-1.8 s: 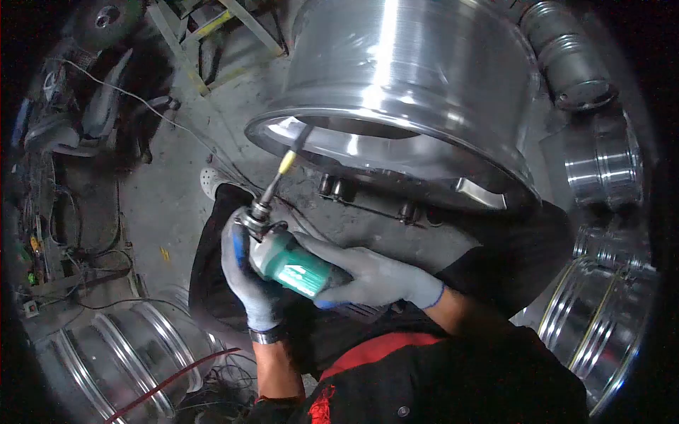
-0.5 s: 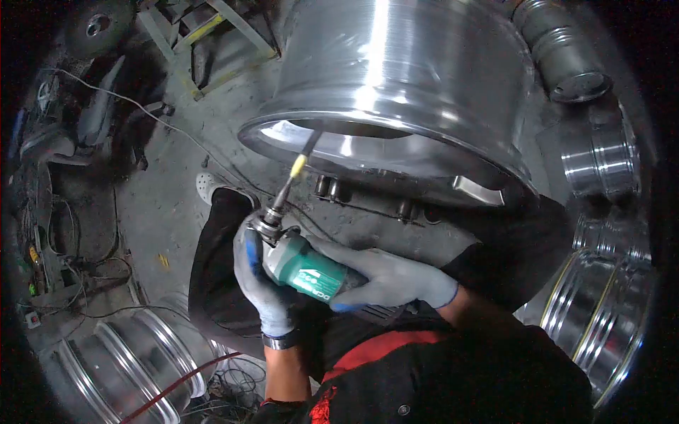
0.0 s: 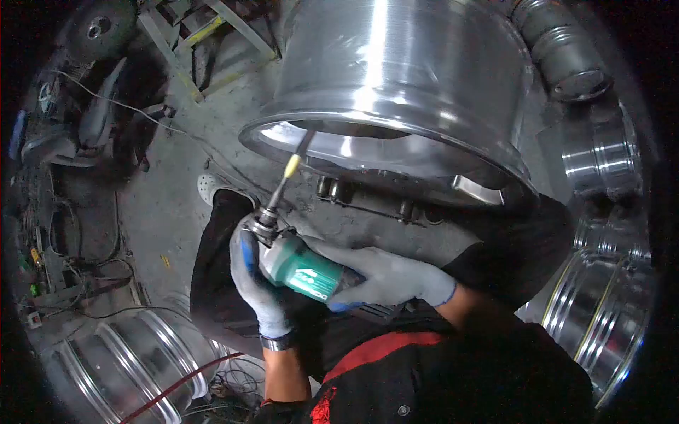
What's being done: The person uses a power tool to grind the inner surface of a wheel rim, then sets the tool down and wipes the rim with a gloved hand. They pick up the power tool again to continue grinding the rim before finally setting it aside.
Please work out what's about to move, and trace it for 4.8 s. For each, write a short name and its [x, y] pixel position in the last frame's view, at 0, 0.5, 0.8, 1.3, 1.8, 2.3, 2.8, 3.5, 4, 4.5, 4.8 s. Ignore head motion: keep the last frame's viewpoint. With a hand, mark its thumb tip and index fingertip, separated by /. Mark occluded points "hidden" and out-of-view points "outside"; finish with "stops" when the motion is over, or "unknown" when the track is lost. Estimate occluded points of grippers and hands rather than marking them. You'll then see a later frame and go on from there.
green angle grinder with yellow-banded bit: [293, 264] [278, 262] [272, 263] [292, 265] [309, 265] [314, 265] [288, 263] [246, 263] [231, 248] stops
left hand: [239, 236]/[254, 219] [230, 235]/[242, 220] [242, 237]/[238, 221] [267, 236]/[254, 218] [253, 239]/[276, 223] [260, 242]/[276, 223] [232, 239]/[251, 218] [190, 231]/[212, 213] [202, 217]/[200, 198] [211, 218]/[185, 188] [207, 218]/[189, 189]
right hand: [333, 307]/[308, 236] [319, 299]/[294, 231] [316, 304]/[291, 232] [329, 311]/[307, 241] [349, 306]/[323, 236] [355, 308]/[329, 240] [331, 303]/[304, 234] [282, 309]/[260, 235] [264, 301]/[255, 228] [257, 300]/[252, 227] [262, 292]/[255, 223]

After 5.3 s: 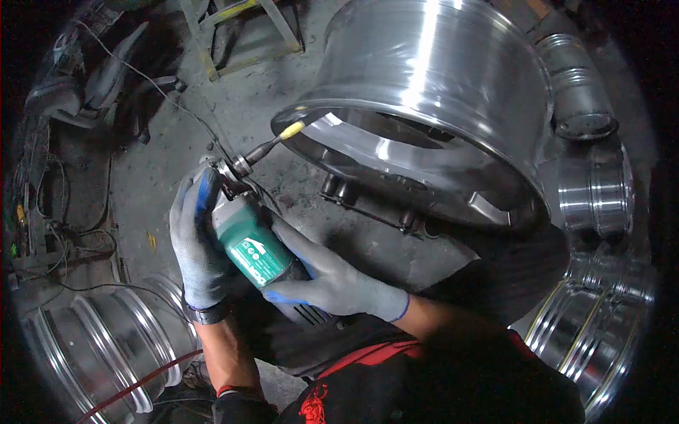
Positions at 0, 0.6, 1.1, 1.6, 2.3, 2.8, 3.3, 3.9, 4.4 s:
green angle grinder with yellow-banded bit: [244, 232] [248, 237] [243, 236] [234, 231] [237, 233] [224, 235] [225, 232] [250, 231] [245, 236]
left hand: [239, 206]/[211, 165] [239, 208]/[216, 171] [246, 211]/[217, 172] [228, 202]/[202, 168] [226, 196]/[218, 170] [206, 188]/[210, 170] [205, 192]/[198, 166] [238, 200]/[219, 164] [210, 190]/[214, 172]
right hand: [272, 293]/[273, 218] [273, 300]/[271, 221] [269, 297]/[267, 219] [257, 292]/[264, 210] [258, 287]/[274, 210] [251, 282]/[261, 203] [251, 293]/[260, 214] [277, 293]/[284, 219] [274, 297]/[279, 223]

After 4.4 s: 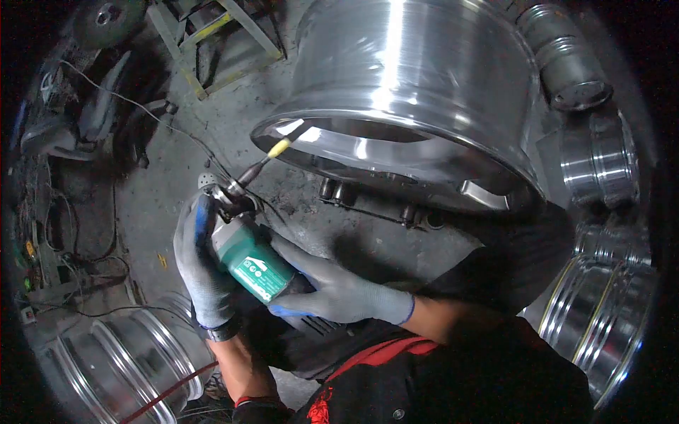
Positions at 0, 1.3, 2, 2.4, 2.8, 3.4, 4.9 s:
green angle grinder with yellow-banded bit: [244, 251] [237, 247] [229, 249] [230, 249] [230, 251] [239, 246] [236, 249]
left hand: [206, 213]/[209, 195] [207, 211]/[204, 188] [189, 209]/[194, 190] [201, 210]/[196, 190] [198, 212]/[205, 196] [208, 204]/[217, 188] [207, 209]/[211, 194]
right hand: [278, 305]/[276, 235] [266, 303]/[268, 229] [259, 309]/[259, 234] [259, 308]/[258, 233] [261, 305]/[259, 230] [270, 302]/[271, 228] [258, 307]/[266, 236]

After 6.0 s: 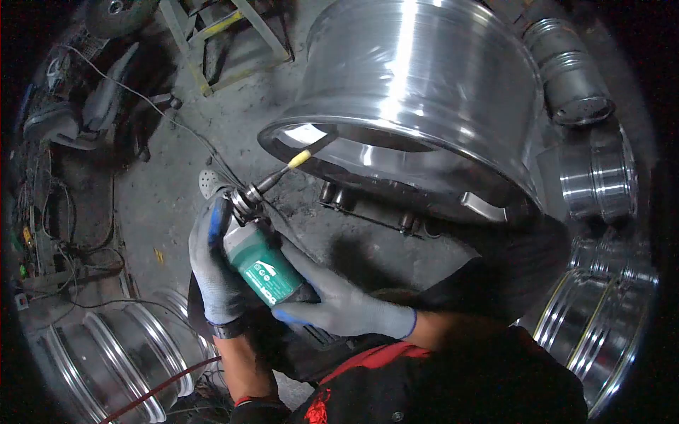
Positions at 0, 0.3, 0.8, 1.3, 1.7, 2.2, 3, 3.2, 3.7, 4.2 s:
green angle grinder with yellow-banded bit: [254, 258] [234, 253] [302, 268] [280, 267] [345, 311] [340, 299] [355, 271] [355, 281] [374, 245] [374, 241]
left hand: [211, 202]/[236, 196] [189, 203]/[217, 191] [256, 226]/[275, 210] [219, 236]/[241, 216] [306, 295]/[275, 273] [334, 304]/[293, 292] [348, 310]/[315, 289] [346, 302]/[322, 284] [334, 281]/[342, 272] [327, 279]/[339, 275]
right hand: [277, 310]/[281, 234] [265, 306]/[265, 229] [328, 317]/[323, 249] [318, 313]/[301, 243] [366, 345]/[335, 277] [353, 334]/[341, 277] [368, 281]/[369, 242] [361, 295]/[356, 254] [364, 262]/[359, 240] [368, 265]/[366, 231]

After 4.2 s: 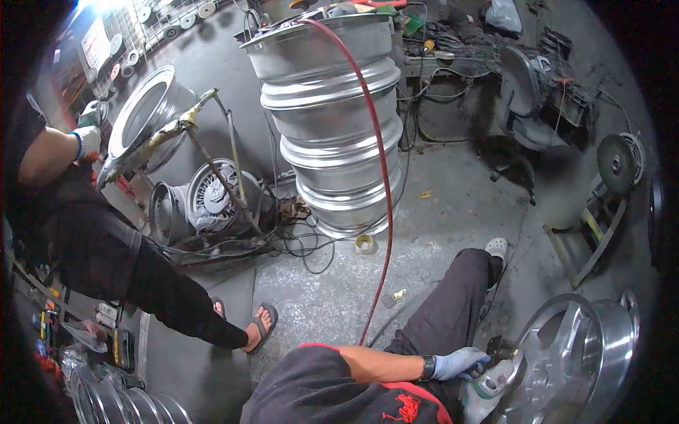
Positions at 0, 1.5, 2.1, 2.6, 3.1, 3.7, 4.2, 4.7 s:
left hand: [488, 352]/[486, 361] [487, 353]/[485, 360] [575, 279]/[577, 273] [576, 299]/[579, 291] [575, 293]/[573, 286] [570, 295]/[569, 291] [568, 299]/[568, 295] [559, 304]/[567, 293]
right hand: [472, 382]/[498, 374] [478, 384]/[511, 382] [478, 389]/[505, 389] [477, 386]/[502, 385] [472, 386]/[502, 384] [466, 392]/[497, 386] [463, 390]/[492, 387] [468, 383]/[490, 377]

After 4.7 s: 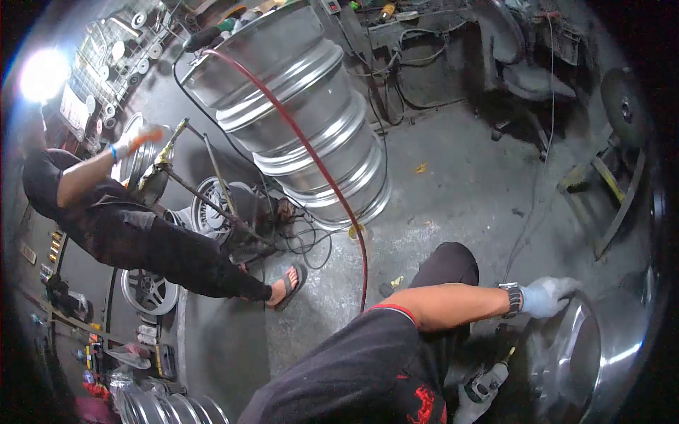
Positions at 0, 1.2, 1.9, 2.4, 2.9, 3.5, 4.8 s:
green angle grinder with yellow-banded bit: [486, 384] [484, 389] [491, 390] [503, 383] [505, 381] [501, 384] [505, 398]
left hand: [564, 299]/[576, 284] [519, 258]/[517, 248] [519, 258]/[517, 247] [515, 256]/[513, 243] [514, 254]/[513, 242] [521, 264]/[520, 250] [458, 418]/[477, 388]
right hand: [462, 380]/[489, 373] [479, 388]/[481, 388] [474, 390]/[486, 383] [476, 382]/[514, 381] [477, 381]/[513, 381] [476, 383]/[507, 383] [502, 403]/[527, 389]

